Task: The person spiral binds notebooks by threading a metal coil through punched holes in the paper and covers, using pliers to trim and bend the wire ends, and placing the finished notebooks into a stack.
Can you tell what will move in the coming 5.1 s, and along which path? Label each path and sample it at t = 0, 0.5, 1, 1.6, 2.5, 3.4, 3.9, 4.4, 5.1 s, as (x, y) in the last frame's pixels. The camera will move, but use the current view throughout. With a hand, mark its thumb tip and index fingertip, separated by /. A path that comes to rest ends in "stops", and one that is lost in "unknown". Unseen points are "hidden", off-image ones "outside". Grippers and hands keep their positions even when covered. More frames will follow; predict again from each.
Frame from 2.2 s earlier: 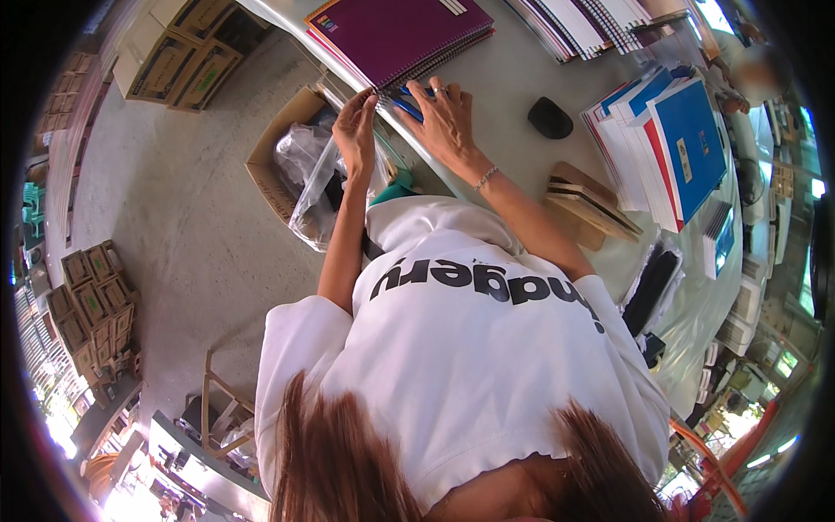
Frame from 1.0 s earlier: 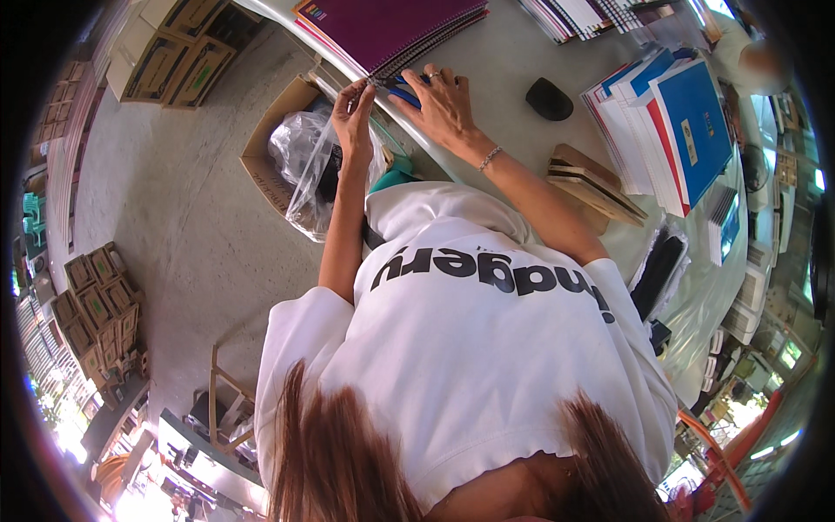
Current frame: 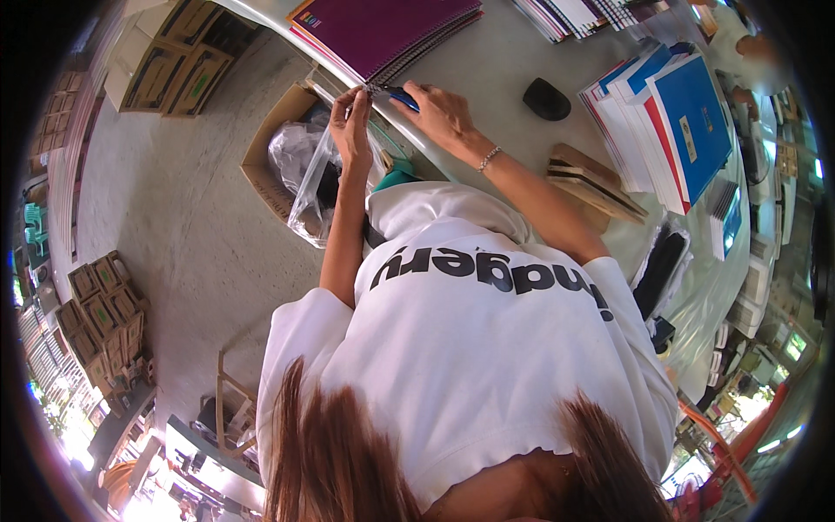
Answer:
blue-handled pliers: (399, 95) (403, 95) (399, 97) (417, 54) (402, 94) (399, 96) (411, 94) (403, 98) (422, 91)
left hand: (358, 95)/(357, 90) (372, 98)/(361, 90) (369, 97)/(364, 92) (357, 98)/(359, 92) (367, 95)/(365, 88) (368, 96)/(366, 89) (366, 95)/(361, 92) (374, 99)/(368, 95) (342, 143)/(330, 135)
right hand: (394, 104)/(410, 95) (399, 105)/(414, 85) (395, 104)/(411, 94) (392, 70)/(416, 58) (393, 110)/(409, 83) (391, 107)/(406, 88) (403, 110)/(419, 85) (395, 109)/(410, 90) (417, 107)/(433, 83)

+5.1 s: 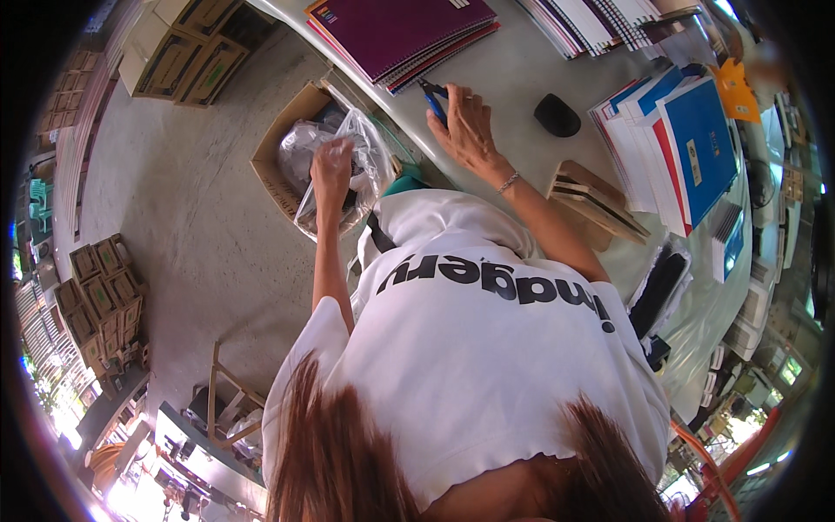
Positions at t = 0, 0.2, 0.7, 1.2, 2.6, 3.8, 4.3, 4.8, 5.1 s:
blue-handled pliers: (434, 99) (404, 104) (403, 104) (405, 106) (403, 112) (407, 107) (412, 110) (425, 126) (476, 91)
left hand: (352, 146)/(341, 138) (336, 75)/(336, 76) (368, 53)/(353, 61) (372, 51)/(378, 18) (367, 54)/(379, 25) (366, 54)/(378, 24) (366, 54)/(378, 23) (371, 54)/(381, 23) (368, 43)/(369, 14)
right hand: (428, 115)/(446, 92) (402, 120)/(419, 94) (394, 113)/(409, 96) (401, 119)/(419, 98) (400, 123)/(416, 105) (394, 116)/(409, 114) (408, 119)/(424, 103) (402, 113)/(415, 119) (460, 92)/(485, 91)

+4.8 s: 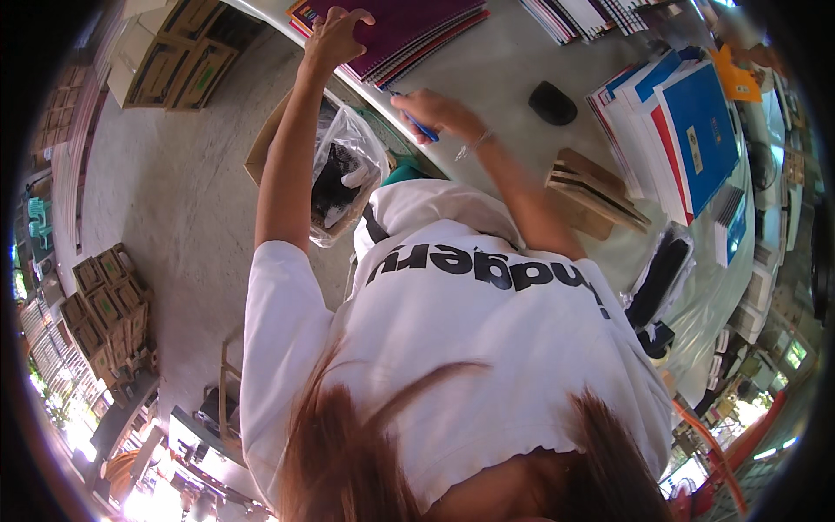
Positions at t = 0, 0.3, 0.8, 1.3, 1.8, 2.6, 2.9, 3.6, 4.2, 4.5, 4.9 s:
blue-handled pliers: (416, 120) (467, 81) (497, 76) (497, 76) (497, 76) (492, 67) (500, 60) (430, 100) (417, 92) (415, 93) (441, 94)
stack of spiral notebooks with purple top cover: (389, 22) (382, 14) (382, 16) (360, 43) (402, 33) (403, 15) stops
left hand: (356, 51)/(364, 19) (353, 40)/(350, 11) (333, 50)/(321, 46) outside/(316, 9) outside (425, 86)/(441, 69) (417, 78)/(437, 62) (390, 99)/(380, 87) (388, 90)/(383, 82) (388, 88)/(383, 82) (391, 97)/(379, 89)
right hand: (392, 108)/(406, 113) (450, 83)/(475, 80) outside (392, 80)/(400, 74) (334, 90)/(346, 94) (480, 83)/(514, 66) (484, 75)/(515, 60) (423, 108)/(437, 79) (411, 104)/(425, 81) (411, 105)/(428, 96) (433, 102)/(450, 82)

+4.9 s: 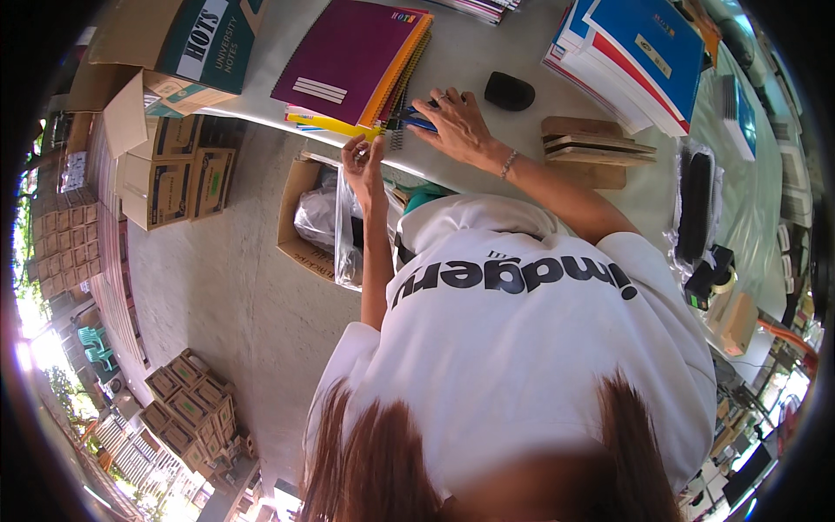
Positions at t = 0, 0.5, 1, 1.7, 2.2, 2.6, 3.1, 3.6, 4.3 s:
blue-handled pliers: (416, 120) (412, 126) (410, 125) (414, 129) (410, 143) (406, 141) (403, 144) (416, 139) (427, 127)
left hand: (376, 140)/(364, 137) (386, 135)/(374, 134) (380, 136)/(371, 136) (385, 144)/(371, 141) (382, 152)/(374, 148) (381, 151)/(375, 148) (379, 151)/(374, 149) (382, 156)/(374, 148) (399, 147)/(388, 145)
right hand: (413, 129)/(419, 105) (412, 134)/(415, 109) (410, 132)/(416, 115) (411, 137)/(412, 112) (406, 153)/(408, 128) (402, 153)/(405, 132) (401, 151)/(407, 133) (412, 147)/(418, 129) (423, 139)/(426, 116)

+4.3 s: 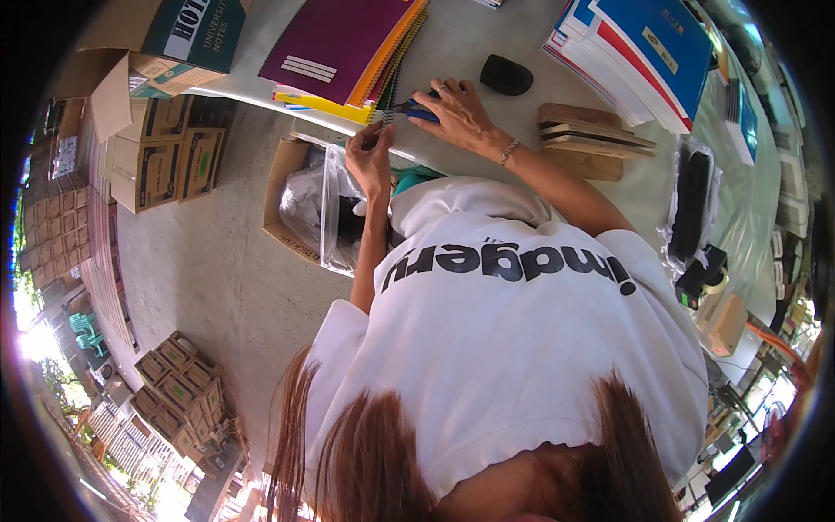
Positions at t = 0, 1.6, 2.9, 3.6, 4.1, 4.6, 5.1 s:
blue-handled pliers: (419, 108) (416, 104) (426, 97) (394, 106) (394, 111) (396, 116) (406, 109)
left hand: (390, 127)/(378, 126) (394, 125)/(382, 122) (372, 201)/(362, 197) (337, 86)/(339, 69) stops
right hand: (414, 120)/(418, 97) (416, 116)/(416, 94) (424, 109)/(429, 83) (391, 118)/(393, 89) (390, 123)/(395, 94) (388, 125)/(396, 101) (403, 117)/(410, 93)

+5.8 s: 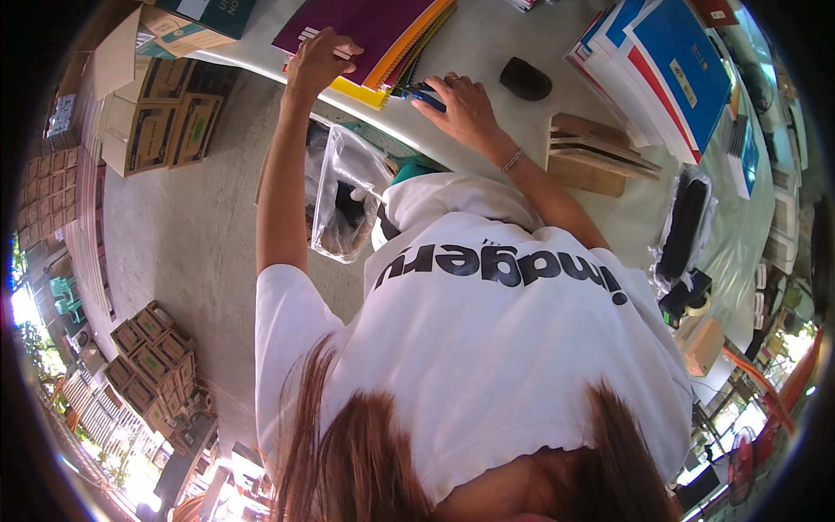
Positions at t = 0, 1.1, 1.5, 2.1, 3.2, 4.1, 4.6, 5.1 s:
blue-handled pliers: (423, 97) (417, 106) (410, 112) (426, 102) (435, 102) (476, 76) (500, 74) (500, 74)
left hand: (348, 64)/(354, 48) (352, 66)/(357, 48) (351, 67)/(357, 48) (347, 66)/(353, 47) (345, 66)/(352, 48) (307, 10)/outside (313, 10)/(312, 21) (303, 45)/(306, 51)
right hand: (418, 102)/(429, 84) (412, 119)/(417, 92) (404, 126)/(411, 101) (418, 113)/(430, 93) (426, 112)/(434, 92) (449, 78)/(481, 65) (422, 31)/(405, 43) (400, 46)/(396, 53)

